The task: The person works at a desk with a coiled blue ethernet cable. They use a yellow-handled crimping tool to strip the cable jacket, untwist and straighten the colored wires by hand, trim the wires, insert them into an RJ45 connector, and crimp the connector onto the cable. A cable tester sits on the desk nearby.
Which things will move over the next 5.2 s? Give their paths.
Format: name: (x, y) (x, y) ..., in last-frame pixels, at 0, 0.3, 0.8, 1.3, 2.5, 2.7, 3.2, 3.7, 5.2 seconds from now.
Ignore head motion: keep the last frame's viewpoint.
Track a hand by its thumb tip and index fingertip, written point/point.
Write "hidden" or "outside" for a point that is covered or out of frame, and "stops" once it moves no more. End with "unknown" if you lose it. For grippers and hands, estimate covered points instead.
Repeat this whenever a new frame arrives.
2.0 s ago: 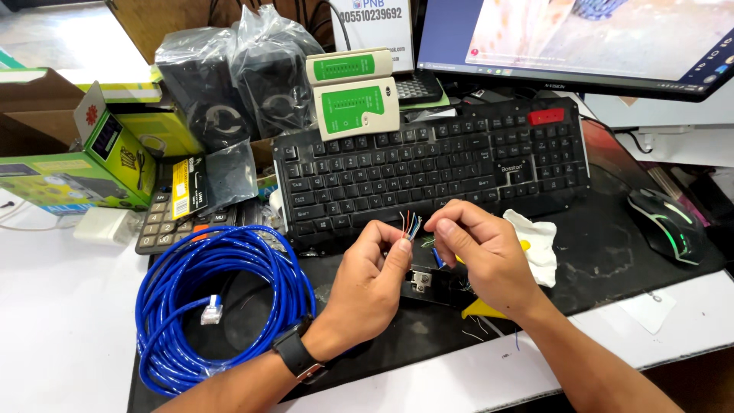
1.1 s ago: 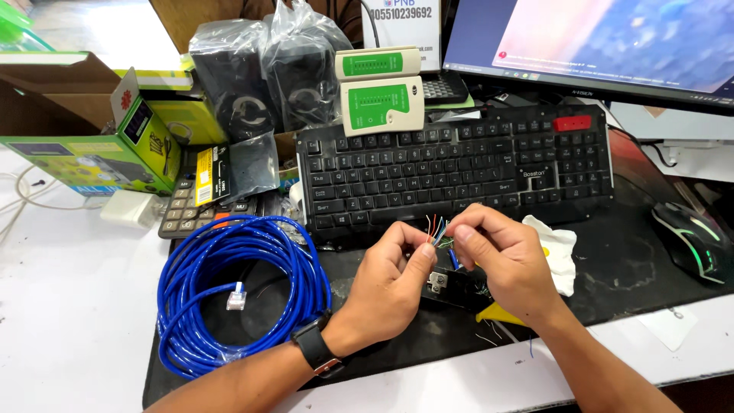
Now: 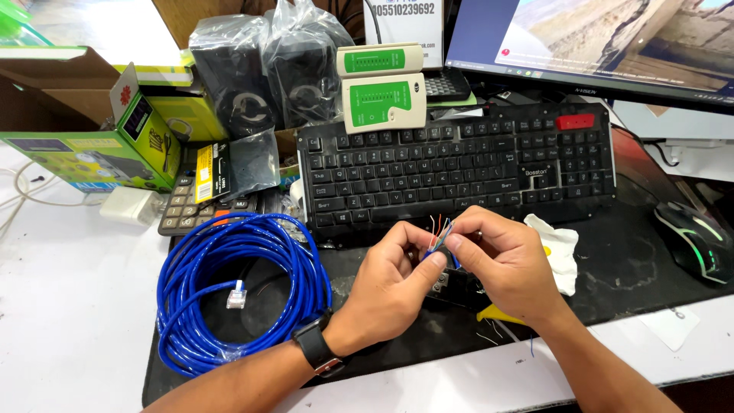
left hand: (440, 256)/(438, 250) (437, 253)/(436, 251) (436, 254)/(438, 252) (436, 256)/(438, 258) (431, 253)/(430, 259) (429, 250)/(428, 256) (427, 246)/(429, 254) (438, 258)/(435, 264) (434, 256)/(431, 255)
right hand: (452, 243)/(448, 244) (451, 242)/(447, 246) (454, 243)/(448, 241) (454, 249)/(462, 219) (448, 248)/(461, 233) (446, 250)/(459, 231) (446, 266)/(478, 263) (459, 245)/(493, 236) (460, 242)/(484, 230)

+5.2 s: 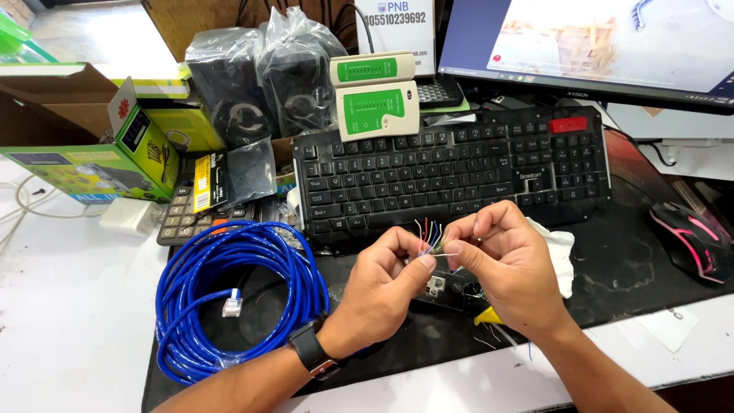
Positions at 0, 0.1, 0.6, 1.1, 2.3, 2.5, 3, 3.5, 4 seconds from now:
blue ethernet cable with stripped end: (429, 248) (428, 246) (420, 235) (433, 245) (441, 258) (439, 254) (431, 247) (437, 256) (436, 252)
left hand: (429, 261)/(426, 260) (427, 258)/(425, 258) (419, 246)/(419, 253) (434, 264)/(430, 269) (438, 266)/(431, 270) (436, 263)/(427, 268) (429, 254)/(429, 265) (437, 267)/(427, 278) (436, 261)/(429, 268)
right hand: (455, 247)/(479, 234) (455, 249)/(479, 236) (431, 263)/(430, 221) (436, 256)/(424, 252) (443, 246)/(450, 256) (444, 236)/(450, 248) (432, 252)/(423, 245) (442, 240)/(446, 245) (439, 233)/(441, 246)

